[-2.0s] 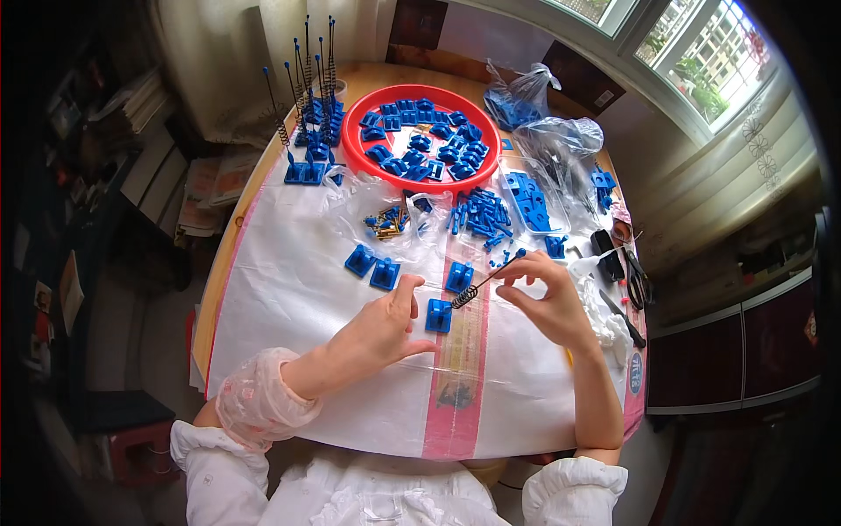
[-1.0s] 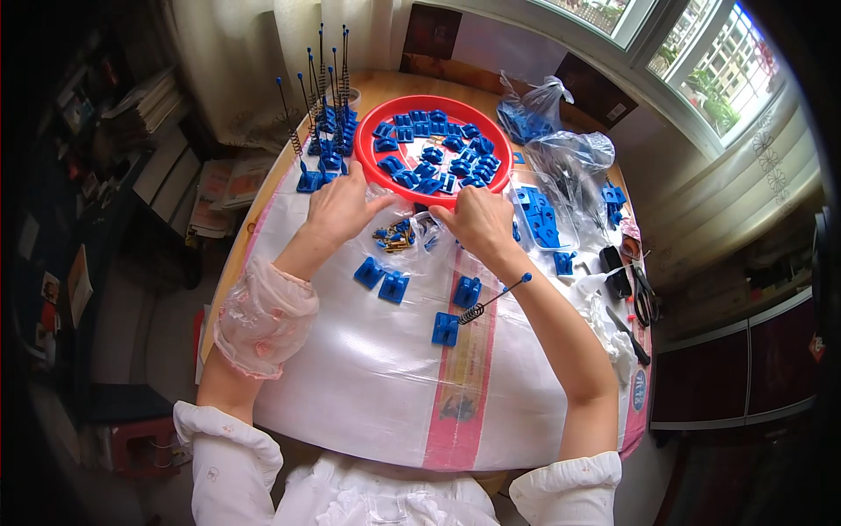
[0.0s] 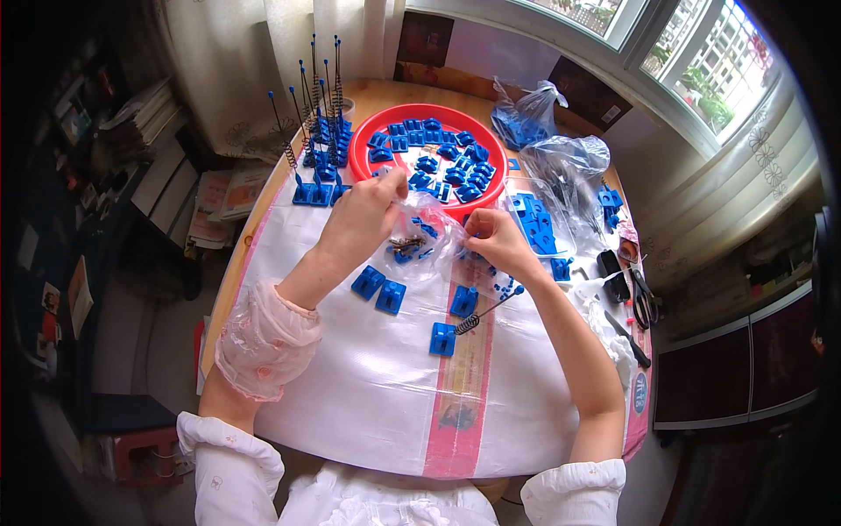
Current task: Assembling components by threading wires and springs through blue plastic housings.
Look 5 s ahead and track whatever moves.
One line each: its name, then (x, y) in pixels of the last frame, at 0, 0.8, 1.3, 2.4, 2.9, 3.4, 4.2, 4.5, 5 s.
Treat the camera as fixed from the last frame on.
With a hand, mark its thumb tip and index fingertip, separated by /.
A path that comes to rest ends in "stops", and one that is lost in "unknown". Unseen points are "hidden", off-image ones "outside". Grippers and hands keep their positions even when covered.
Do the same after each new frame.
left hand: (394, 201)/(397, 190) (404, 231)/(386, 186) (408, 233)/(394, 216) (410, 210)/(405, 207) (413, 207)/(407, 204) (405, 239)/(415, 220) (402, 207)/(409, 203) (399, 207)/(405, 209) (406, 208)/(403, 215)
right hand: (464, 243)/(466, 236) (447, 242)/(451, 231) (444, 231)/(448, 218) (441, 239)/(429, 216) (437, 238)/(429, 215) (436, 226)/(429, 205) (441, 225)/(433, 192) (440, 223)/(431, 199) (427, 227)/(423, 204)

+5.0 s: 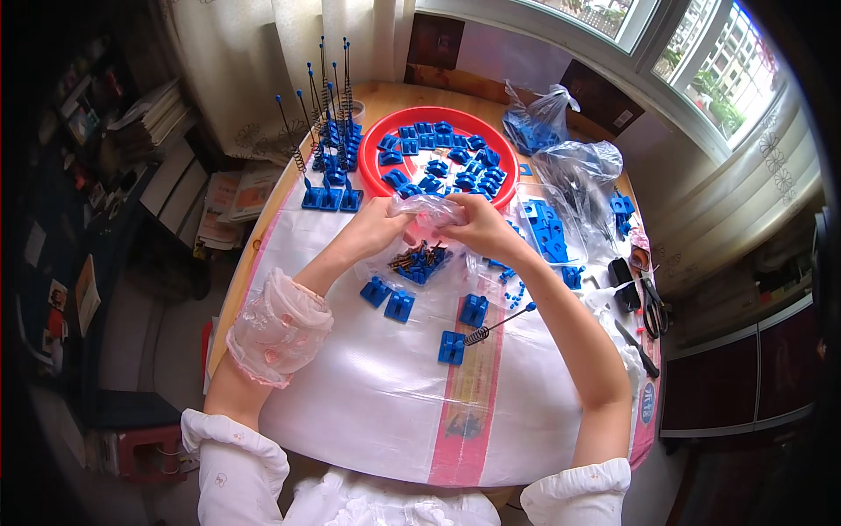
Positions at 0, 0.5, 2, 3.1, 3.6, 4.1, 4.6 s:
clear plastic bag of brass and blue parts: (423, 242) (419, 245) (420, 250) (422, 253) (419, 253) (417, 254) (406, 249)
left hand: (416, 214)/(414, 221) (399, 231)/(399, 189) (378, 234)/(405, 220) (404, 257)/(403, 246) (397, 283)/(401, 231) (398, 280)/(408, 229) (415, 296)/(421, 279)
right hand: (437, 234)/(434, 210) (442, 237)/(445, 222) (461, 231)/(443, 224) (451, 233)/(453, 233) (434, 277)/(445, 230) (428, 266)/(443, 232) (502, 275)/(501, 252)

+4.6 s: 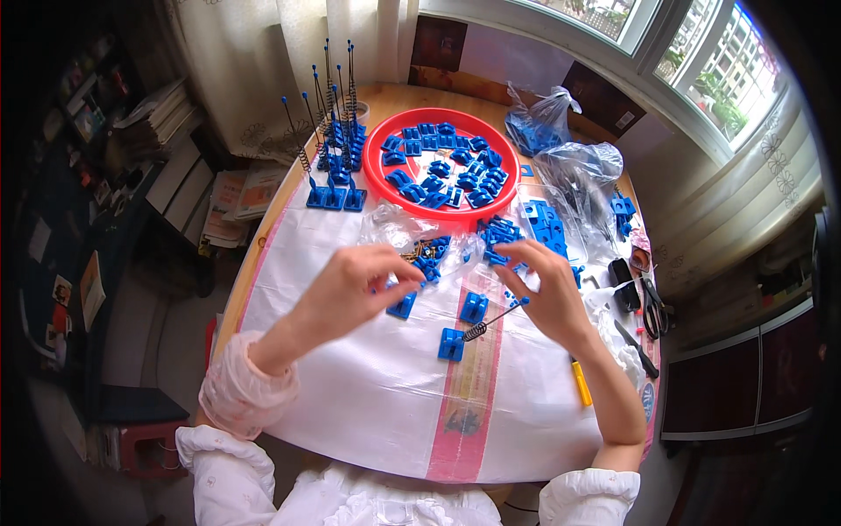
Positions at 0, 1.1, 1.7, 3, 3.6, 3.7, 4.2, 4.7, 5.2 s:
assembled blue base with ball-tipped spring: (468, 335) (429, 301) (415, 318) (290, 200) stops
left hand: (414, 293)/(420, 276) (416, 277)/(427, 272) (417, 296)/(417, 296) (292, 187)/(289, 186) (295, 185)/(294, 182) (295, 183)/(295, 180) (300, 191)/(291, 175) (299, 237)/(286, 219) (435, 334)/(433, 317)
right hand: (500, 273)/(500, 250) (520, 362)/(515, 356) (515, 361)/(509, 355) (512, 367)/(506, 359) (512, 366)/(506, 359) (512, 367)/(506, 359) (511, 365)/(506, 359) (512, 360)/(507, 354) (643, 489)/(634, 483)

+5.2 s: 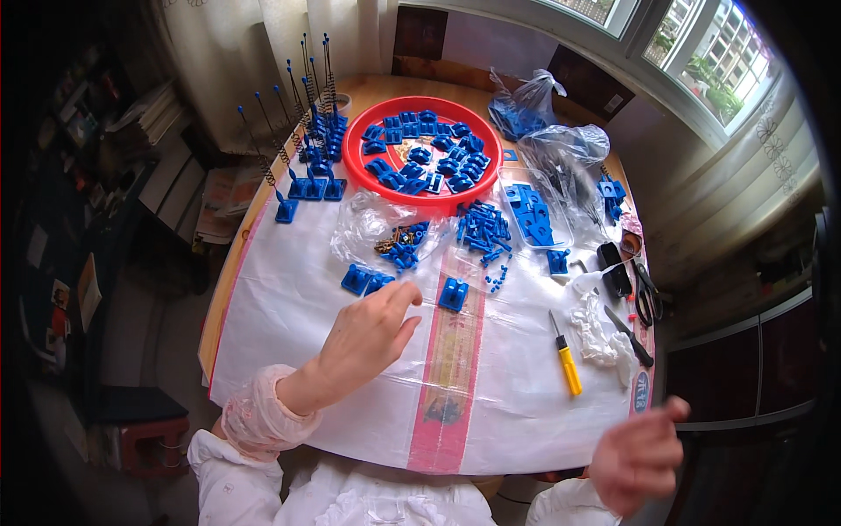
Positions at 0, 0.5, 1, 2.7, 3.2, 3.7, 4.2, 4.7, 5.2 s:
blue plastic housing: (453, 295) (453, 295) (455, 301) (450, 315) stops
left hand: (416, 320)/(414, 303) (445, 311)/(457, 279) (457, 299)/(455, 292) (449, 325)/(452, 303) (447, 333)/(458, 299) stops
right hand: (631, 489)/(622, 482) outside outside (471, 393)/(482, 397) (469, 392)/(486, 398) (538, 360)/(536, 352) (656, 300)/(659, 291) (636, 240)/(637, 239) (597, 211)/(602, 212)

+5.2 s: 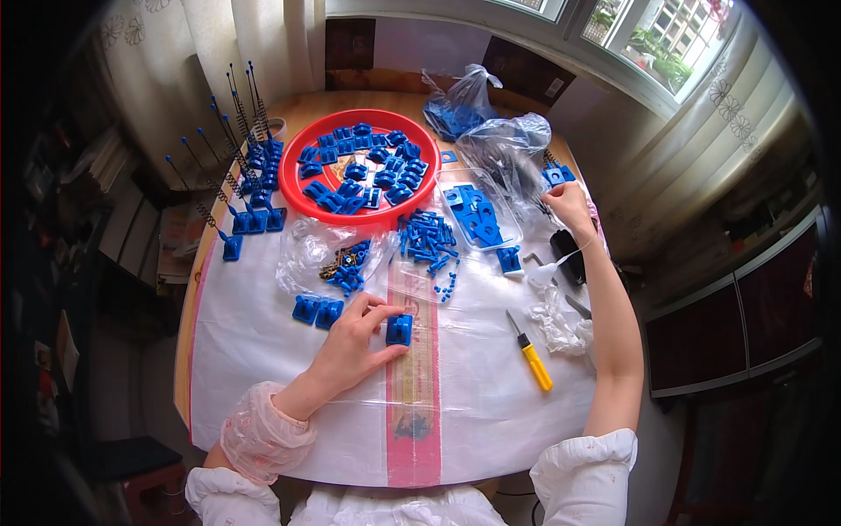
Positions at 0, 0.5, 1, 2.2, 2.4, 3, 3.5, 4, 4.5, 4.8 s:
black coiled spring wire: hidden hidden hidden (427, 298) (408, 316) (358, 301) (362, 307) (362, 300) (345, 304) (327, 300)
small white glue bottle: (541, 275) (541, 275) (541, 275) (541, 275) (541, 275) (541, 275) (541, 275) (545, 272) (544, 321) (549, 320)
right hand: (543, 197)/(548, 197) (544, 200)/(550, 201) (552, 193)/(556, 192) (481, 342)/(479, 345) (462, 348)/(462, 351) (578, 296)/(575, 289) (539, 290)/(557, 266) (537, 278)/(549, 272) (540, 325)/(536, 312) (549, 324)/(538, 313)

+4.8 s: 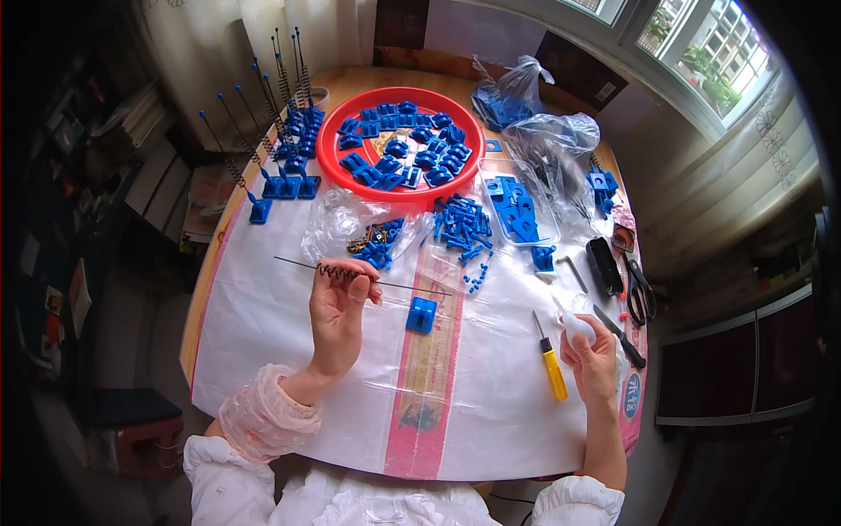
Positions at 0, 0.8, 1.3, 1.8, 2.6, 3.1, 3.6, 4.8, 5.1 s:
black coiled spring wire: (352, 275) (362, 279) (366, 280) (367, 281) (366, 280) (367, 280) (367, 280) hidden (368, 282)
left hand: (364, 279)/(359, 273) (374, 285)/(371, 280) (381, 286)/(373, 280) stops
right hand: (575, 332)/(565, 319) (578, 326)/(576, 325) stops

